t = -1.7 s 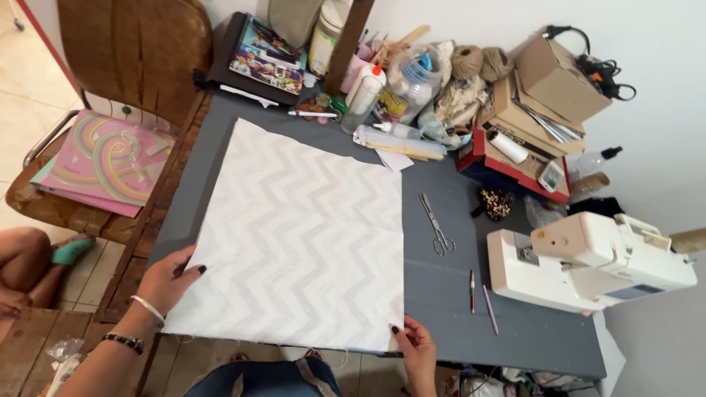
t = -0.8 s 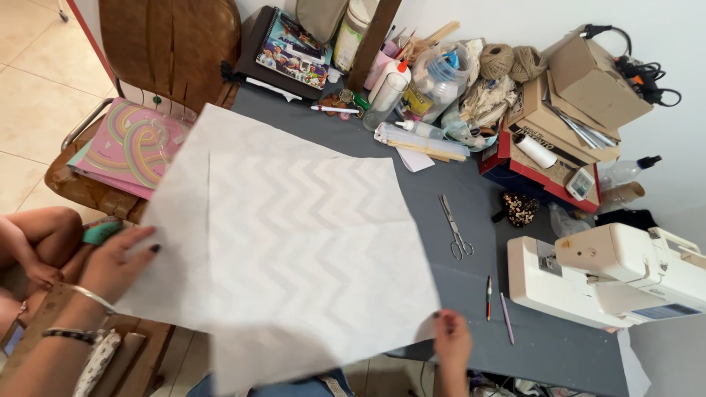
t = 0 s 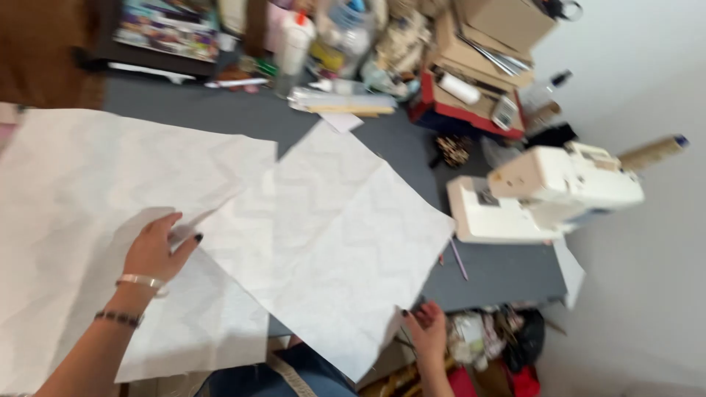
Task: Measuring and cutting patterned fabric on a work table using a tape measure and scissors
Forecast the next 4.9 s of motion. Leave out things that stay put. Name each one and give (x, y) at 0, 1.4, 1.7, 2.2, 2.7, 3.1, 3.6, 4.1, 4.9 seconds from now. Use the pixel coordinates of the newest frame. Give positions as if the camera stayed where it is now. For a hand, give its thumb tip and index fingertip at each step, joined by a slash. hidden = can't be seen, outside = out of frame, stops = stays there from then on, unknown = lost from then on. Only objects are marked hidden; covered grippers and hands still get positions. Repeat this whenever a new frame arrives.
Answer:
grey chevron fabric square: (325, 245) (331, 213) (332, 221) (299, 238) (300, 237) (297, 230) (305, 229) stops
tape measure: (289, 375) (289, 375) (289, 375) (289, 375) (289, 375) (289, 375) outside outside (287, 308)
left hand: (191, 240)/(177, 218) (346, 269)/(360, 250) (251, 224)/(228, 209) (215, 274)/(196, 270) (209, 301)/(189, 286) (205, 294)/(189, 279) outside outside (215, 310)/(200, 305)
right hand: (410, 311)/(430, 302) (414, 278)/(414, 262) (416, 267)/(417, 252) (402, 267)/(404, 258) (410, 285)/(414, 267) (407, 278)/(413, 264) unknown

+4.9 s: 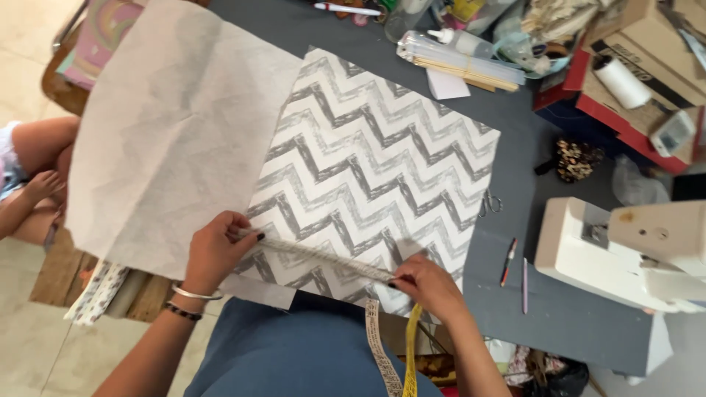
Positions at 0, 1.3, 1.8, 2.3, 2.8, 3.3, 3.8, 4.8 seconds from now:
tape measure: (325, 257) (330, 261) (346, 266) (351, 256) (370, 272) (367, 260) (363, 263) (345, 263)
left hand: (258, 238)/(247, 227) (297, 289)/(291, 249) (290, 287)/(290, 244) (287, 285)/(285, 241) (294, 285)/(291, 245) (293, 283)/(290, 246) (291, 285)/(288, 248) (282, 286)/(280, 246)
right hand: (395, 288)/(396, 284) (394, 283)/(399, 285) (435, 295)/(435, 298) (427, 273)/(431, 283) (462, 321)/(461, 322) (466, 280)/(463, 283) (465, 292)/(459, 290) (466, 296)/(468, 296)

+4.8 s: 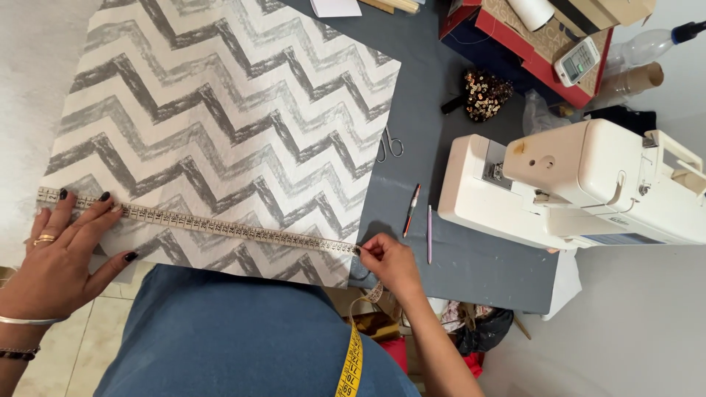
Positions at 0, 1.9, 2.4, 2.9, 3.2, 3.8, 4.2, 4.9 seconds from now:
tape measure: (221, 227) (252, 210) (299, 123) (291, 123) (288, 120) (266, 114) (264, 108) (263, 107)
left hand: (123, 260)/(116, 210) (117, 185)/(107, 193) (199, 94)/(179, 46) (187, 100)/(162, 69) (184, 98)/(151, 62) (178, 105)/(145, 73) (171, 97)/(138, 63) (171, 96)/(137, 62)

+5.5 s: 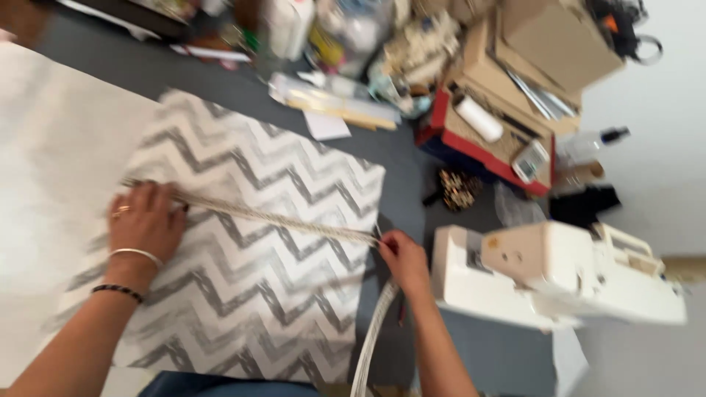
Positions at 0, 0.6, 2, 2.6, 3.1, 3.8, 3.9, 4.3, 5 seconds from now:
tape measure: (276, 221) (305, 165) (283, 148) (281, 149) (287, 160) (309, 263) (310, 261) (323, 308) (360, 364)
left hand: (181, 209)/(168, 186) (185, 116)/(196, 113) (220, 152)/(202, 118) (219, 152)/(201, 119) (197, 128)/(199, 122) outside outside outside outside
right hand: (381, 246)/(383, 242) (392, 193)/(393, 193) (388, 182)/(389, 182) (386, 182)/(389, 183) (399, 214)/(402, 216) (367, 351)/(362, 323) (354, 396)/(348, 369) outside (346, 390)/(341, 387)

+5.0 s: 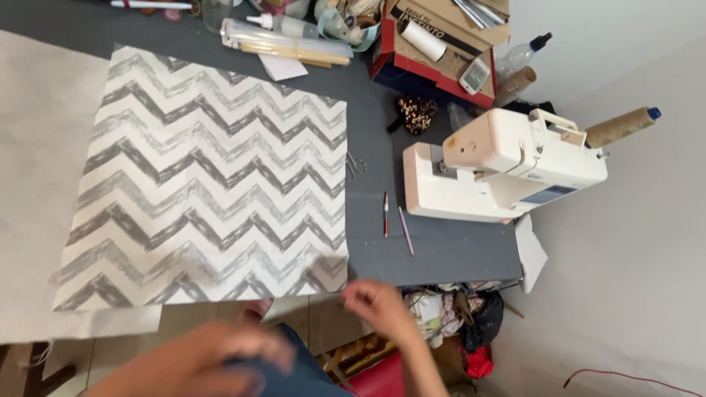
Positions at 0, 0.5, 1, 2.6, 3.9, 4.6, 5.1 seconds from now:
grey chevron fabric square: (215, 182) (215, 182) (215, 182) (435, 128) (238, 185) stops
tape measure: (150, 338) outside stops
metal scissors: (355, 163) (352, 171) (365, 217) hidden (342, 301) (185, 392) (184, 384)
left hand: (275, 345)/(288, 319) (313, 235)/(311, 194) (303, 295)/(331, 265) outside (171, 349)/(176, 362) (170, 360)/(176, 360) (173, 361)/(173, 368)
right hand: (346, 299)/(341, 299) (357, 186)/(360, 170) (368, 247)/(370, 243) (369, 264)/(381, 266) (321, 310)/(324, 316) outside outside

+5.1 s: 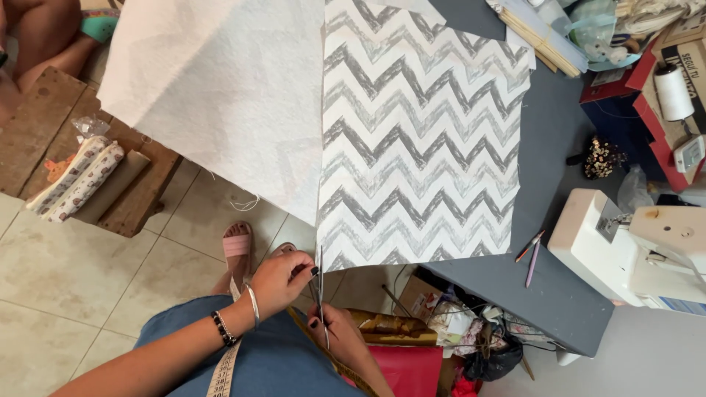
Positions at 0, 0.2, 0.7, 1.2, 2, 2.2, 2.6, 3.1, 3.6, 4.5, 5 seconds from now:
metal scissors: (320, 296) (322, 297) (323, 297) (324, 298) (328, 297) (327, 297) (327, 296) (342, 315) (337, 303) stops
left hand: (310, 270)/(307, 276) (312, 271)/(309, 276) (312, 271)/(311, 276) (314, 271)/(312, 276) (326, 253)/(315, 261) (321, 243)/(314, 255) (318, 247)/(315, 255) (308, 249)/(312, 249) (309, 259)/(309, 261) (314, 257)/(303, 271) (306, 263)/(298, 254)
right hand: (312, 315)/(310, 324) (312, 316)/(312, 325) (313, 319)/(311, 329) (314, 322)/(315, 331) (318, 325)/(318, 331) (317, 324)/(321, 332) (317, 320)/(326, 333) (342, 345)/(343, 357) (337, 325)/(341, 345) (329, 325)/(330, 342) (334, 328)/(337, 347)

